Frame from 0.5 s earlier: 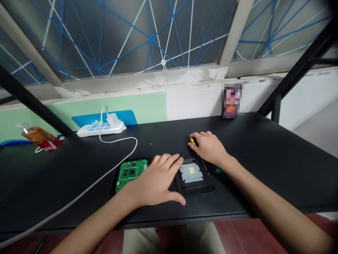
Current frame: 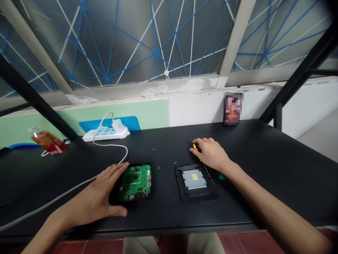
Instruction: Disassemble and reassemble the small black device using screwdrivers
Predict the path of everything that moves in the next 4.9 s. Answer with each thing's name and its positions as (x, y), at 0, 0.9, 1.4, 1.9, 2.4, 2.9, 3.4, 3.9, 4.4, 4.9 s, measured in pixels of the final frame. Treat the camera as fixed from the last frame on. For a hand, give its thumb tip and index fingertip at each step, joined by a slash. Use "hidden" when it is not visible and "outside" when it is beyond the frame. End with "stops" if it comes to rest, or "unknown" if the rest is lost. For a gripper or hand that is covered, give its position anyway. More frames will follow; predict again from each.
green circuit board: (136, 182) (153, 191) (162, 185) (163, 184) (162, 184) (162, 181) (161, 181) (159, 161) (160, 155) (161, 154)
black device housing tray: (135, 183) (153, 191) (162, 185) stops
left hand: (126, 206)/(128, 164) (143, 217)/(146, 167) (156, 213)/(156, 162) (156, 213)/(154, 162) (156, 209)/(154, 163) (156, 208)/(154, 162) (156, 209)/(153, 161) (154, 181)/(150, 141) (155, 169)/(153, 135) (156, 165)/(150, 136)
right hand: (192, 148)/(194, 143) (192, 147)/(194, 143) (186, 149)/(186, 142) (184, 207)/(174, 174) (183, 207)/(178, 181) (182, 206)/(176, 176) (179, 188)/(168, 164) (176, 166)/(167, 143) (177, 161)/(169, 139) (171, 169)/(168, 135)

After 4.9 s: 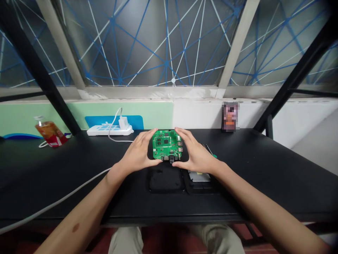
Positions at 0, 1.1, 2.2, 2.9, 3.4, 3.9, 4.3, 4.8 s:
left hand: (159, 159)/(158, 129) (163, 159)/(161, 131) (172, 173)/(159, 127) (169, 176)/(159, 129) (164, 164)/(161, 129) (163, 163)/(162, 130) (163, 163)/(163, 131) (167, 161)/(173, 137)
right hand: (175, 162)/(175, 129) (178, 160)/(185, 125) (170, 175)/(176, 130) (171, 172)/(177, 128) (175, 161)/(181, 125) (175, 161)/(179, 127) (175, 161)/(179, 127) (174, 161)/(174, 131)

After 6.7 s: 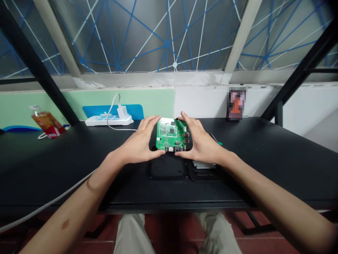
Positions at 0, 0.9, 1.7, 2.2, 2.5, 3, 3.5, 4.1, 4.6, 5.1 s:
green circuit board: (172, 135) (169, 136) (168, 146) (170, 147) (167, 148) (167, 151) (166, 153) (166, 155) (166, 155) (168, 149)
black device housing tray: (168, 165) (168, 165) (168, 165) (168, 165) (165, 160) (166, 155) (165, 155) (166, 156) (166, 155) (168, 148)
left hand: (165, 152)/(164, 117) (164, 154)/(164, 113) (162, 164)/(165, 123) (157, 181)/(162, 127) (157, 172)/(159, 125) (157, 173)/(161, 127) (159, 172)/(159, 137) (159, 172)/(160, 139) (158, 172)/(161, 146) (164, 177)/(165, 149)
right hand: (177, 152)/(181, 110) (180, 150)/(179, 113) (187, 153)/(174, 126) (188, 153)/(178, 123) (185, 155)/(177, 125) (183, 157)/(174, 130) (182, 159)/(175, 130) (181, 158)/(173, 137) (180, 156)/(173, 134) (182, 151)/(174, 134)

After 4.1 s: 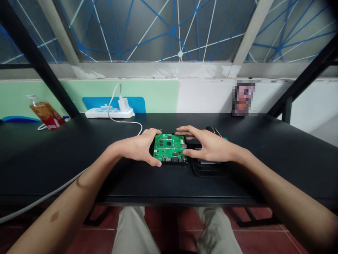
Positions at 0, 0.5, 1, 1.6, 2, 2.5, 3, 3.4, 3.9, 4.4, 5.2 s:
green circuit board: (170, 149) (170, 148) (173, 140) (167, 136) (169, 136) (172, 137) stops
black device housing tray: (170, 150) (170, 149) (172, 143) (167, 138) (169, 137) (171, 135) stops
black device cover with label and metal plate: (209, 165) (209, 165) (209, 165) (209, 165) (209, 165) (208, 162) (217, 146) (182, 125) (180, 133) (177, 136) (173, 136)
left hand: (161, 166)/(163, 133) (160, 166)/(163, 140) (166, 171)/(167, 143) (160, 173)/(161, 133) (159, 180)/(163, 137) (161, 182)/(162, 140) (162, 183)/(164, 139) (166, 182)/(166, 140) (166, 173)/(162, 132) (171, 160)/(173, 117) (167, 155)/(168, 116)
right hand: (184, 153)/(176, 131) (183, 150)/(176, 128) (185, 146)/(178, 128) (204, 128)/(196, 124) (228, 184)/(211, 140) (226, 183)/(210, 139) (230, 168)/(224, 122) (190, 145)/(191, 101) (187, 151)/(189, 111) (185, 156)/(185, 115) (184, 156)/(183, 112)

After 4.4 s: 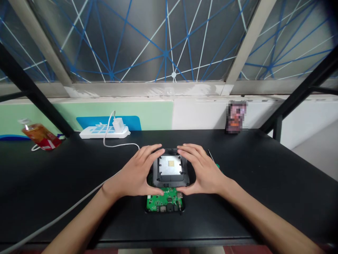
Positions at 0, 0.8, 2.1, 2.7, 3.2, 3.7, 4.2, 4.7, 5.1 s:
black device cover with label and metal plate: (171, 167) (167, 168) (157, 150) (167, 171) (169, 171) (168, 173) (168, 186) (166, 191) (165, 190)
left hand: (164, 195)/(166, 151) (160, 188)/(160, 152) (166, 174)/(152, 125) (172, 202)/(161, 146) (161, 193)/(159, 148) (161, 193)/(164, 155) (157, 213)/(164, 164) (155, 221)/(164, 171) (154, 223)/(165, 171)
right hand: (177, 189)/(177, 151) (177, 188)/(175, 147) (182, 170)/(203, 134) (173, 199)/(184, 142) (176, 190)/(183, 143) (174, 193)/(178, 147) (178, 214)/(173, 151) (176, 224)/(170, 156) (175, 223)/(169, 157)

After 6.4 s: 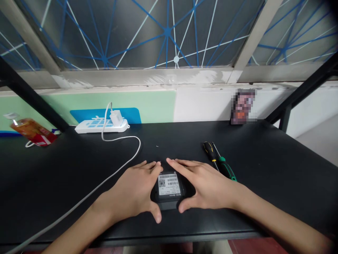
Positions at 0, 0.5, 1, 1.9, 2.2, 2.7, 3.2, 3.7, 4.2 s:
yellow and black screwdriver: (211, 155) (210, 153) (210, 151) (203, 146) (207, 136) (201, 136) (177, 138) (185, 138) (202, 147)
small silver screw: (157, 146) (157, 146) (157, 146) (157, 146) (157, 146) (157, 146) (157, 146) (157, 151) (178, 170)
left hand: (163, 219)/(165, 170) (161, 219)/(163, 170) (161, 188)/(161, 159) (147, 165)/(155, 172) (147, 167)/(155, 171) (175, 200)/(183, 174) (164, 176)/(176, 167) (148, 155)/(155, 155) (167, 216)/(169, 170)
right hand: (179, 210)/(167, 159) (189, 156)/(186, 137) (202, 149)/(204, 140) (201, 139)/(202, 126) (208, 132)/(215, 116) (200, 135)/(215, 131) (177, 138)/(187, 133) (186, 137)/(196, 131) (205, 140)/(208, 132)

